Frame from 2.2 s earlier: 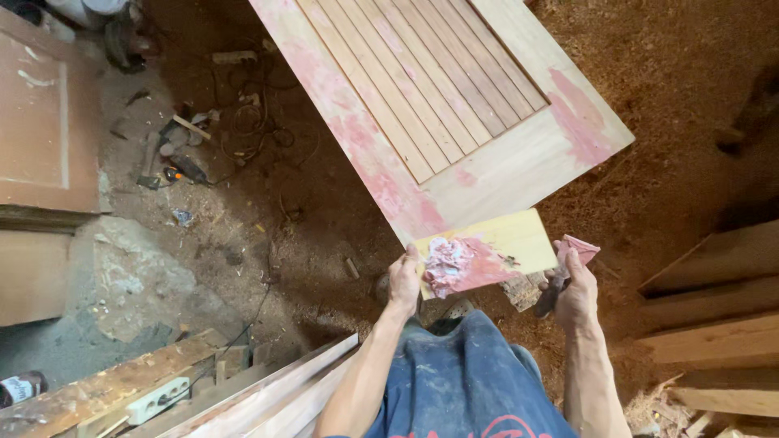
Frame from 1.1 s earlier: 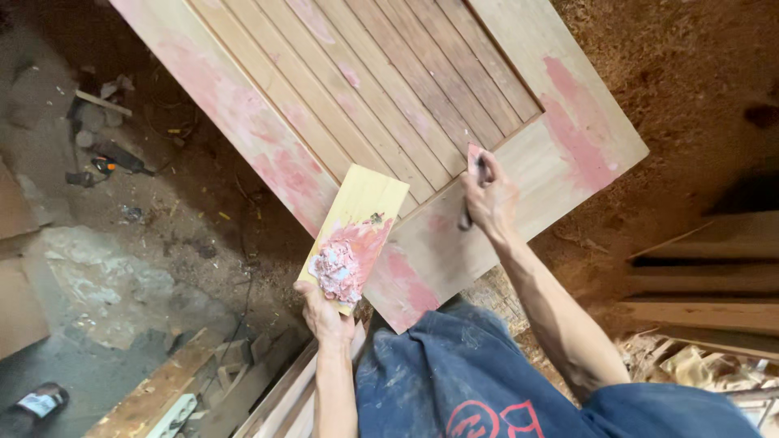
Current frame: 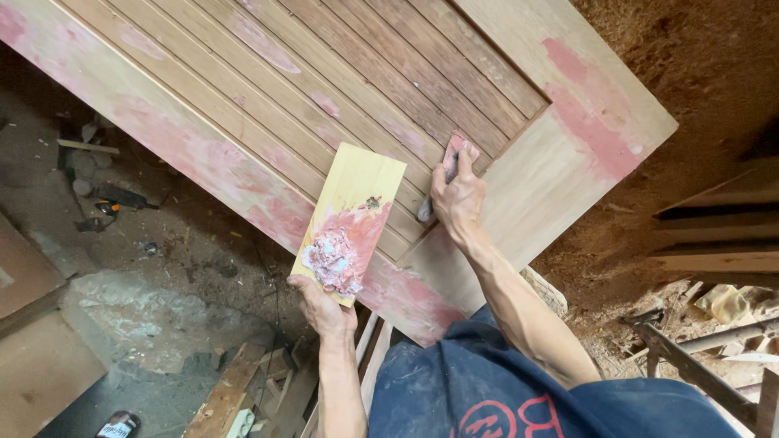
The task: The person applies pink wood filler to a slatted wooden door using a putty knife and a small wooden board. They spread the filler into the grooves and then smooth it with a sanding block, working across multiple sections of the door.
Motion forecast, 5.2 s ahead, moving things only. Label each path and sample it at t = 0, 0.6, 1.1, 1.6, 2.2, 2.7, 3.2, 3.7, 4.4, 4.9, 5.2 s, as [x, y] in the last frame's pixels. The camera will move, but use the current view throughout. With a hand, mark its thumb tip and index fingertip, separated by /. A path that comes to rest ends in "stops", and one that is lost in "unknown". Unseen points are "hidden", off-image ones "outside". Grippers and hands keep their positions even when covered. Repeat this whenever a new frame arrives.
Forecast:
small yellow wooden board with pink filler: [351, 223] [340, 233] [342, 241] [302, 240] [218, 175] outside outside outside outside outside outside
putty knife: [446, 173] [442, 184] [443, 190] [494, 203] [329, 195] [268, 177] [122, 235] [72, 215] outside outside outside
left hand: [286, 278]/[308, 250] [277, 294]/[303, 263] [281, 292]/[307, 269] [238, 314]/[266, 262] [192, 256]/[235, 215] outside/[44, 213] outside outside outside outside unknown
right hand: [440, 163]/[458, 143] [435, 177]/[438, 169] [431, 178]/[438, 169] [483, 193]/[469, 174] [327, 194]/[305, 170] [279, 193]/[256, 155] [136, 248]/[108, 209] [92, 228]/[49, 183] outside outside outside

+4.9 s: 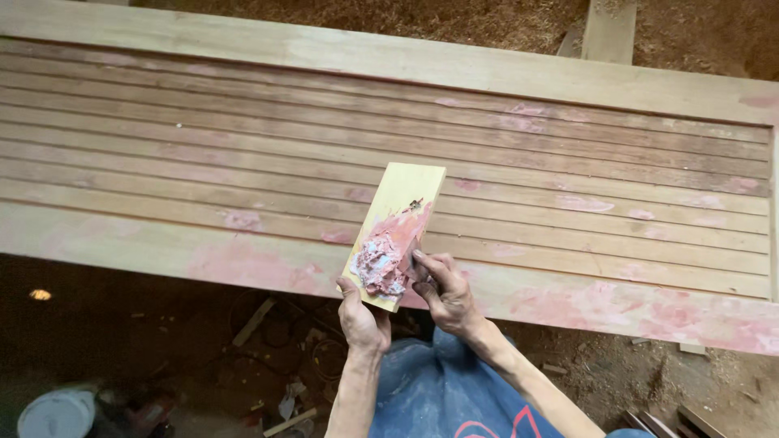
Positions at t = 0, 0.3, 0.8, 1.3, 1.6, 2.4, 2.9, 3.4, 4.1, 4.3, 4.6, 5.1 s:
small yellow wooden board with pink filler: [393, 236] [363, 175] [358, 150] [355, 146] [361, 149] [400, 133] [449, 126] [450, 143] [361, 177] [351, 188] [327, 190] [276, 202]
putty knife: [421, 270] [415, 225] [484, 109] [509, 68] [549, 100] [496, 142] [572, 96] [562, 101] [441, 92] [414, 70] [449, 73] [407, 177]
left hand: [339, 278]/[364, 255] [306, 216]/[332, 196] [302, 166]/[325, 165] [311, 166]/[327, 156] [315, 158]/[335, 163] [356, 146]/[371, 151] [407, 127]/[416, 137] [410, 151]/[421, 159] [317, 204]/[339, 201] [304, 216]/[331, 213] [286, 221]/[315, 215] [249, 245]/[276, 235]
right hand: [418, 285]/[418, 257] [418, 239]/[411, 211] [482, 114]/[477, 97] [499, 74]/[489, 75] [537, 100]/[538, 96] [497, 146]/[489, 132] [569, 94]/[573, 86] [563, 85]/[565, 94] [435, 86]/[431, 77] [409, 80]/[398, 69] [412, 95]/[404, 84] [400, 178]/[396, 175]

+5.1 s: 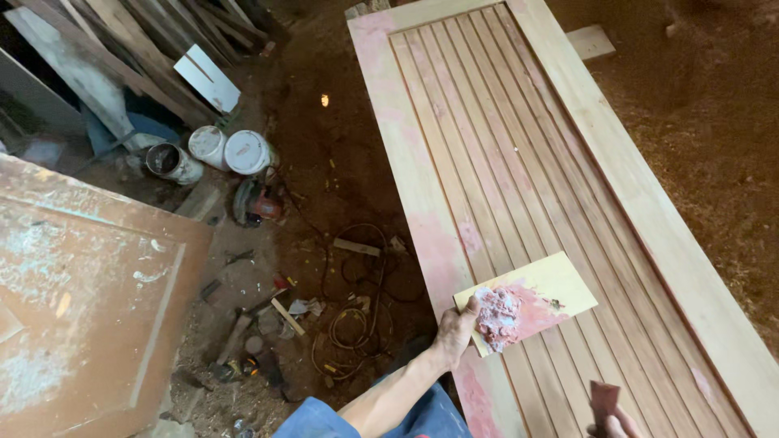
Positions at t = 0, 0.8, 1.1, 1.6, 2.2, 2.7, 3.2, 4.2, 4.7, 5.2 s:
small yellow wooden board with pink filler: [526, 304] [289, 194] [265, 133] [259, 38] outside outside [336, 0] outside stops
putty knife: [605, 416] [421, 251] [394, 164] [367, 71] [363, 86] [346, 84] [345, 84] [357, 67] [367, 29] outside
left hand: [475, 297]/[488, 307] [274, 244]/[297, 243] [256, 200]/[277, 202] [246, 120]/[267, 131] [275, 58]/[292, 74] [318, 39]/[333, 62] [322, 41]/[336, 67] [307, 90]/[322, 107] [311, 112]/[319, 120] [313, 84]/[318, 93]
right hand: [601, 410]/[597, 396] [423, 237]/[416, 238] [389, 150]/[388, 147] [368, 77]/[363, 61] [359, 83]/[356, 82] [343, 86]/[349, 83] [347, 84]/[355, 81] [358, 57]/[360, 62] [359, 34]/[361, 30] outside

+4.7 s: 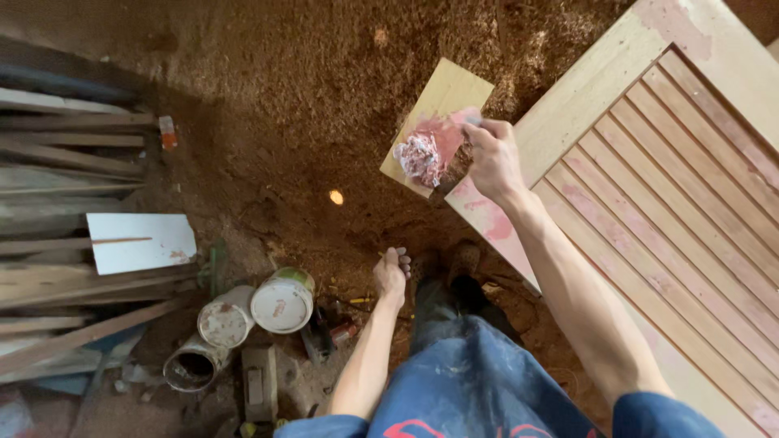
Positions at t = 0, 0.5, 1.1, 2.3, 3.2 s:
small yellow wooden board with pink filler: [436, 127] [436, 127] [436, 127] [436, 127] outside
putty knife: [470, 124] [424, 78] hidden [411, 19] outside
left hand: [391, 250]/[403, 252] [409, 248]/[410, 245] [649, 435]/[655, 420] [346, 117]/[363, 115] [317, 7]/[337, 4]
right hand: [468, 149]/[461, 132] [440, 113]/[437, 92] outside/[735, 433] [468, 100]/[471, 85] outside

